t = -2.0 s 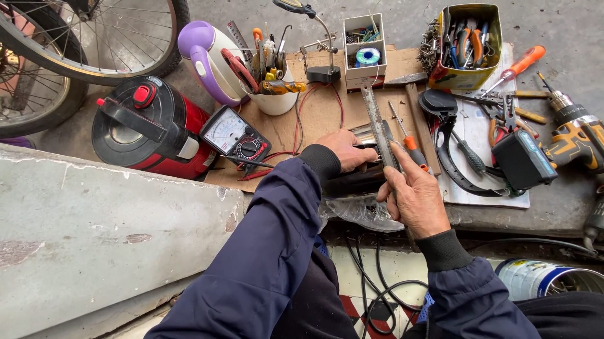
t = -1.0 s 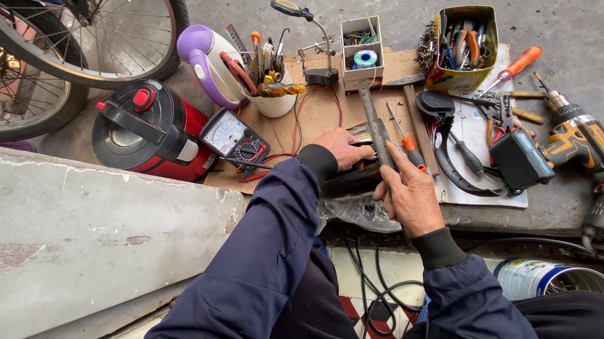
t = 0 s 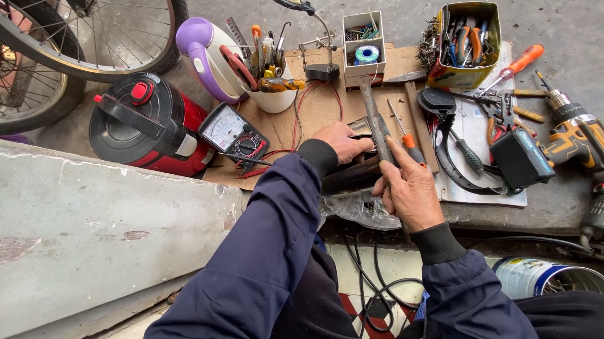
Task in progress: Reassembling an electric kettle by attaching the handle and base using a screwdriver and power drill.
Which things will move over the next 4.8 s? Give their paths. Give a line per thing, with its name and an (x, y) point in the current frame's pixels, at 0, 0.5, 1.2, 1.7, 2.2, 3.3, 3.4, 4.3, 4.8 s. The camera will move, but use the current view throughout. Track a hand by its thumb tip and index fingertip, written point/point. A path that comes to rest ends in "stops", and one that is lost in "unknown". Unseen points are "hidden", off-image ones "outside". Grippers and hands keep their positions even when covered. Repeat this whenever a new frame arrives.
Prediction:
left hand: (375, 148)/(364, 161) (374, 145)/(363, 159) (374, 148)/(363, 160) (371, 149)/(362, 160) (371, 147)/(363, 158) (372, 154)/(366, 162) (375, 155)/(365, 159) (367, 153)/(351, 149) (363, 164)/(365, 157)

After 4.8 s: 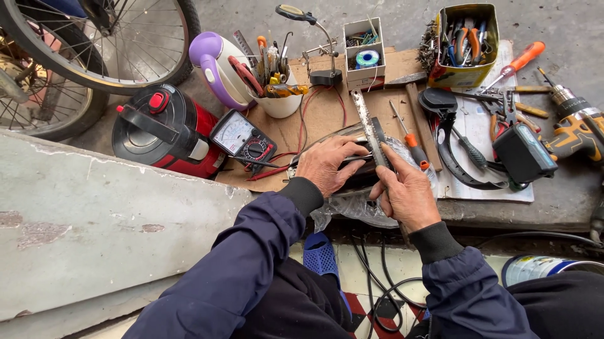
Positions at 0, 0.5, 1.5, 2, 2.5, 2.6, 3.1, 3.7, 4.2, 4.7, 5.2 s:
large flat metal file: (374, 147) (375, 147) (370, 137) (367, 133) (366, 133) (366, 132) (368, 134) (369, 135) (370, 136) (367, 132) (390, 119)
stainless steel kettle body: (345, 165) (346, 163) (347, 154) stops
left hand: (363, 161)/(365, 154) (367, 161)/(366, 155) (363, 154)/(363, 150) (361, 147)/(360, 144) stops
right hand: (379, 169)/(382, 144) (381, 170)/(383, 144) (376, 163)/(377, 141) (373, 156)/(372, 133) (372, 152)/(373, 129) (373, 153)/(373, 128) (374, 156)/(374, 131) (376, 158)/(374, 133) (377, 160)/(376, 135) (372, 151)/(373, 127) (374, 132)/(383, 131)

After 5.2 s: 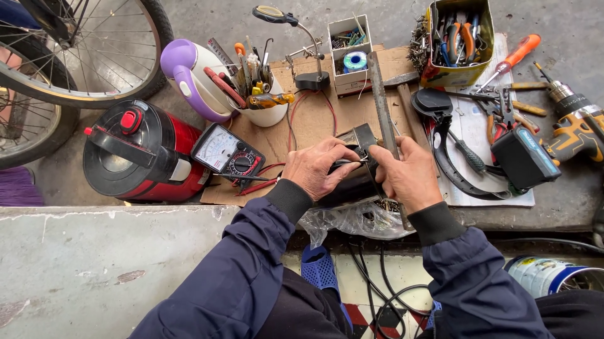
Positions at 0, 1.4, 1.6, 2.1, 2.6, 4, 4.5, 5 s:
large flat metal file: (387, 132) (385, 133) (384, 132) (390, 126) hidden (478, 128) outside (585, 153)
stainless steel kettle body: (342, 171) (350, 172) (351, 172) (353, 172) (344, 175) (349, 173) (351, 182) (348, 187)
left hand: (356, 165)/(354, 160) (361, 169)/(358, 165) (361, 170)/(358, 166) (360, 172)/(358, 167) (357, 170)/(355, 166) (359, 169)/(356, 162) (360, 176)/(352, 139) (332, 179)/(329, 162)
right hand: (370, 147)/(379, 143) (367, 157)/(386, 156) (368, 158)/(386, 156) (385, 150)/(385, 153) (361, 157)/(361, 154) (461, 155)/(459, 151) (603, 118)/outside outside

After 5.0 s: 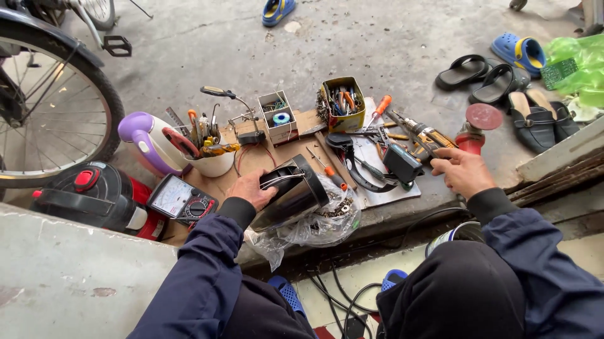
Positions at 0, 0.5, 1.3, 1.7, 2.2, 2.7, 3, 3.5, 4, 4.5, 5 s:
large flat metal file: (421, 144) (393, 141) (371, 139) stops
stainless steel kettle body: (288, 194) (282, 194) (283, 180) (279, 177) (282, 173) (271, 179) (269, 182) (269, 183) (279, 178) (275, 179) (273, 175)
left hand: (274, 189)/(270, 179) (276, 183)/(273, 167) (265, 184)/(265, 171) (263, 182)/(262, 170) (290, 177)/(278, 159) (288, 183)/(279, 166) (287, 184)/(278, 166) (285, 184)/(276, 166) (288, 186)/(280, 168) (293, 183)/(278, 171) (293, 180)/(278, 169)
right hand: (433, 162)/(433, 154) (403, 157)/(408, 147) (305, 162)/(305, 149) (293, 166)/(295, 151) (287, 163)/(288, 158) (292, 172)/(289, 158) (290, 173)/(289, 158) (290, 173)/(289, 158) (285, 171)/(286, 159) (356, 130)/(353, 123) (355, 133)/(358, 132)

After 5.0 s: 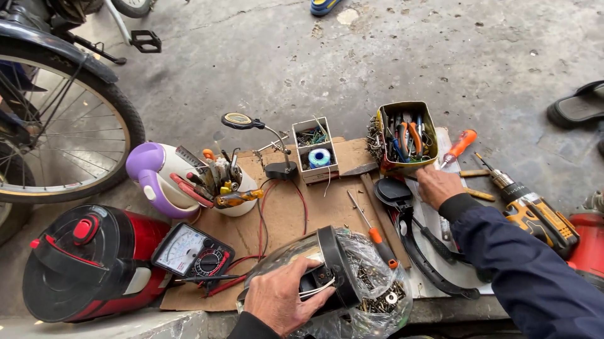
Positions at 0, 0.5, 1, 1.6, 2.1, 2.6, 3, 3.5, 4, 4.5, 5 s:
stainless steel kettle body: (304, 275) (303, 274) (305, 280) (296, 292) (293, 294) (298, 294) (299, 294) (301, 293) (303, 292) (307, 284) (248, 240)
small thin dark file: hidden (459, 173) (397, 253) (338, 291) (334, 283) (334, 285) (335, 285) (336, 283) (338, 283) (421, 260) (417, 267)
left hand: (331, 289)/(312, 266) (331, 288)/(313, 264) (330, 291)/(311, 266) (326, 294)/(305, 269) (326, 295)/(306, 270) (326, 295)/(309, 269) (328, 296)/(310, 269) (329, 294)/(310, 269) (330, 294)/(311, 269) (291, 305)/(276, 281) (323, 224)/(318, 216)
right hand: (419, 182)/(425, 182) (435, 173)/(434, 169) (416, 273)/(406, 260) (363, 308)/(350, 290) (360, 304)/(346, 289) (358, 300)/(342, 283) (362, 304)/(347, 287) (360, 299)/(346, 282) (360, 300)/(346, 280) (424, 280)/(422, 258) (433, 309)/(434, 286)

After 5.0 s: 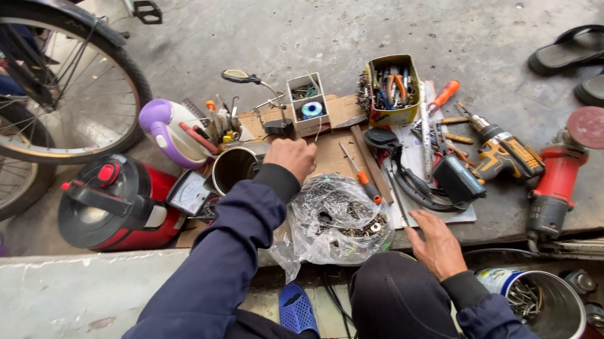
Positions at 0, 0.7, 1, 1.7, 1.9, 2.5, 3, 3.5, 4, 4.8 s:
stainless steel kettle body: (243, 177) (261, 176) stops
black kettle handle with red-trimmed lid: (397, 169) (393, 164) (406, 154) (310, 109) (229, 125) (257, 139) (263, 141) (264, 140) (265, 141) (235, 139)
left hand: (310, 163)/(305, 156) (294, 210)/(291, 189) (309, 211)/(300, 207) (220, 141)/(253, 147) (135, 141)/(188, 128) (223, 140)/(220, 138) (228, 149)/(232, 151) (222, 143)/(229, 149) (223, 144)/(231, 151) (211, 136)/(225, 140)
right hand: (407, 230)/(409, 213) (397, 181)/(404, 166) (412, 190)/(411, 180) (299, 137)/(295, 96) (254, 147)/(250, 111) (295, 156)/(290, 130) (300, 164)/(298, 141) (307, 163)/(304, 144) (304, 167)/(300, 143) (271, 174)/(268, 151)

